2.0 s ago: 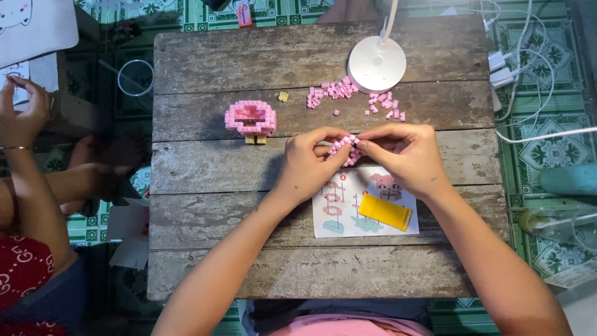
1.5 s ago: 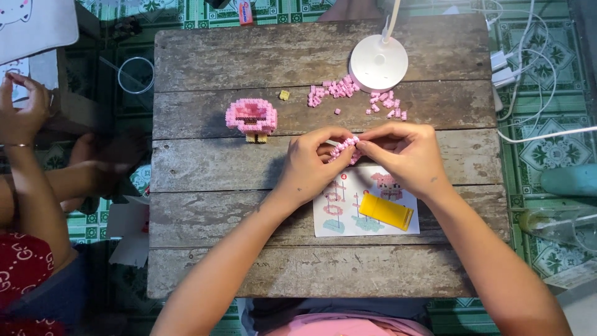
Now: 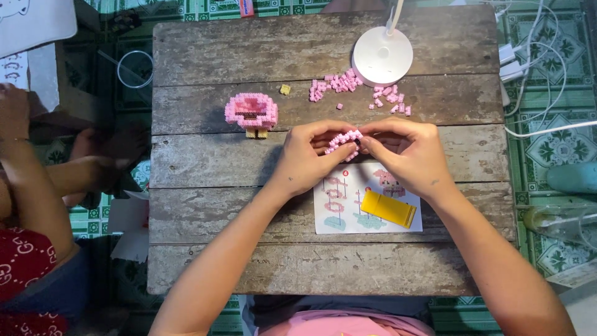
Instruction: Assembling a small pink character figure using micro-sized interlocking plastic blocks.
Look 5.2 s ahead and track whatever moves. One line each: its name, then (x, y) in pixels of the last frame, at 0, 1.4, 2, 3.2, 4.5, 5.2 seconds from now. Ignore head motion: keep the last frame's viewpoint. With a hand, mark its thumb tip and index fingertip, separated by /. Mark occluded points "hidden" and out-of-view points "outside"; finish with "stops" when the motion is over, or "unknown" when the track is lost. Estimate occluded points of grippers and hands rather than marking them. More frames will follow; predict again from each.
pink block pig figure with yellow feet: (252, 113) (252, 113) (252, 113) (313, 121) (337, 128) (335, 128)
ring of pink micro blocks: (344, 144) (347, 145) (346, 142) (347, 139) (346, 123) (344, 123)
left hand: (354, 147)/(355, 127) (342, 159)/(347, 139) (297, 120)/(312, 113) (313, 133)/(322, 99) (330, 143)/(339, 89) (334, 132)/(345, 103)
right hand: (362, 141)/(358, 128) (366, 147)/(358, 141) (362, 150)/(364, 137) (350, 156)/(341, 149) (352, 138)/(347, 137) (352, 138)/(343, 139)

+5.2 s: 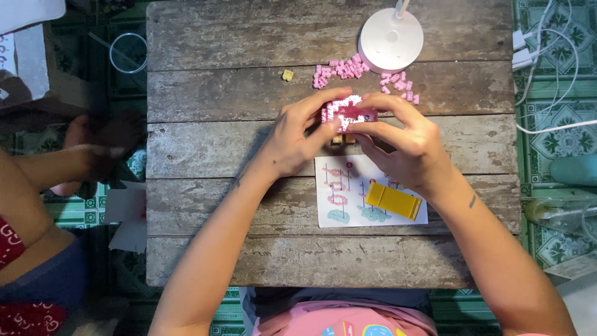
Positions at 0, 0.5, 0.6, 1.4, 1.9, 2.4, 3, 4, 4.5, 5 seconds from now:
pink block pig figure with yellow feet: (345, 117) (351, 116) (352, 115) (360, 120) (360, 121) (363, 119) (366, 118) (358, 142) stops
left hand: (341, 121)/(351, 89) (342, 114)/(345, 94) (342, 114)/(347, 95) (367, 141)/(364, 105) (366, 150)/(362, 104) (360, 142)/(359, 106) (360, 143)/(364, 100) (356, 125)/(346, 132) (340, 115)/(344, 131) (334, 110)/(344, 125)
right hand: (359, 127)/(349, 128) (370, 117)/(364, 98) (370, 118)/(361, 98) (358, 144)/(369, 108) (361, 146)/(373, 112) (364, 145)/(375, 105) (373, 139)/(382, 98) (365, 138)/(367, 128) (371, 132)/(367, 130) (361, 131)/(357, 126)

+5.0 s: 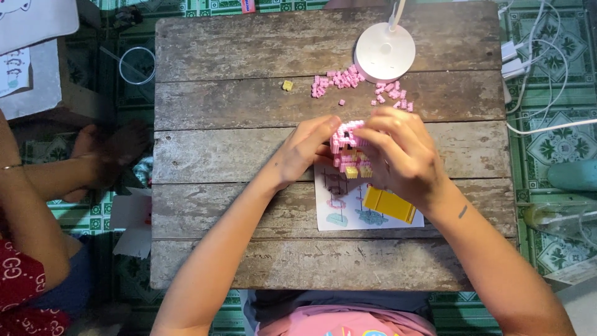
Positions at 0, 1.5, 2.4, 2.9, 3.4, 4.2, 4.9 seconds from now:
pink block pig figure with yellow feet: (352, 149) (238, 86) stops
yellow plastic block separator: (390, 204) (379, 204) (379, 209) stops
left hand: (332, 118)/(342, 132) (229, 102)/(237, 60) (305, 108)/(314, 102) (320, 105)/(319, 94) (318, 96)/(317, 95) (345, 132)/(350, 119) (347, 135)/(350, 120)
right hand: (358, 137)/(354, 132) (376, 213)/(364, 190) (370, 141)/(374, 137) (351, 90)/(353, 91) (361, 111)/(359, 102) (360, 133)/(358, 121) (356, 132)/(356, 120)

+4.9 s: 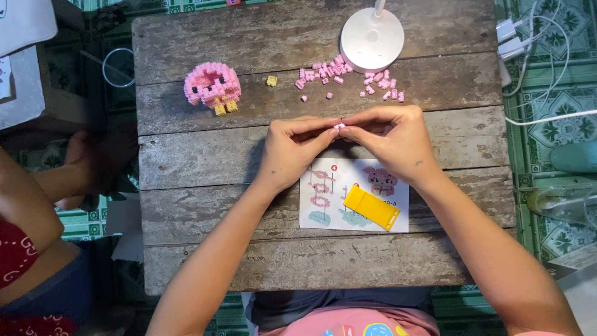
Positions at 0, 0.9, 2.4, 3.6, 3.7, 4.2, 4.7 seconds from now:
left hand: (335, 132)/(337, 116) (333, 129)/(338, 105) (333, 137)/(329, 135) stops
right hand: (345, 130)/(344, 116) (342, 132)/(342, 118) (347, 134)/(341, 129) (345, 139)/(341, 138) (348, 141)/(342, 139) (345, 86)/(343, 81) (359, 120)/(361, 120)

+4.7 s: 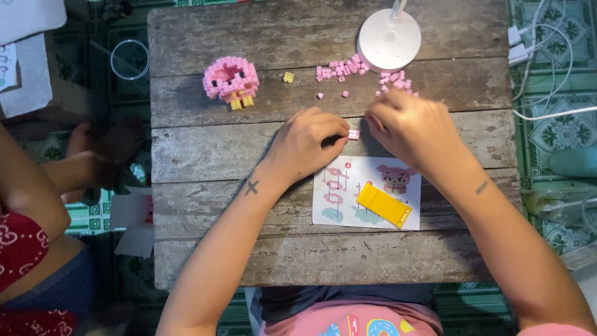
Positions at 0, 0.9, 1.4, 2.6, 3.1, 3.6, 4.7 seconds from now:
right hand: (374, 119)/(376, 119) (371, 135)/(367, 132) (369, 137)/(368, 134) (330, 76)/(337, 75) (335, 83)/(329, 73) (371, 135)/(367, 135) (367, 135)/(365, 136)

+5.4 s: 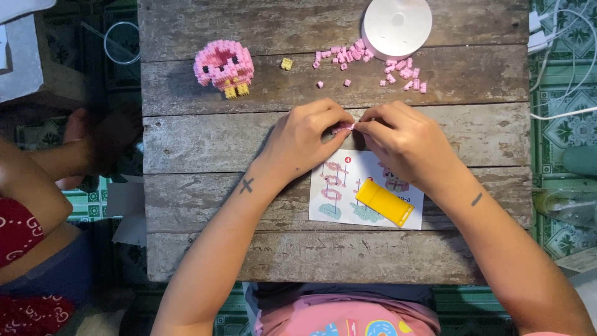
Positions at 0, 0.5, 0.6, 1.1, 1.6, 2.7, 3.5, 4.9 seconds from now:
small strip of pink micro blocks: (345, 128) (330, 122) (329, 122) (330, 125) (332, 125) (340, 127) stops
left hand: (346, 130)/(347, 124) (334, 124)/(335, 106) (335, 124)/(333, 108) (322, 131)/(333, 110) (325, 130)/(333, 108) (333, 134)/(336, 112) stops
right hand: (368, 130)/(364, 128) (375, 112)/(366, 103) (374, 96)/(364, 88) (355, 60)/(366, 59) (367, 63)/(370, 64) (360, 116)/(356, 116) (352, 120)/(351, 121) (355, 72)/(362, 79)

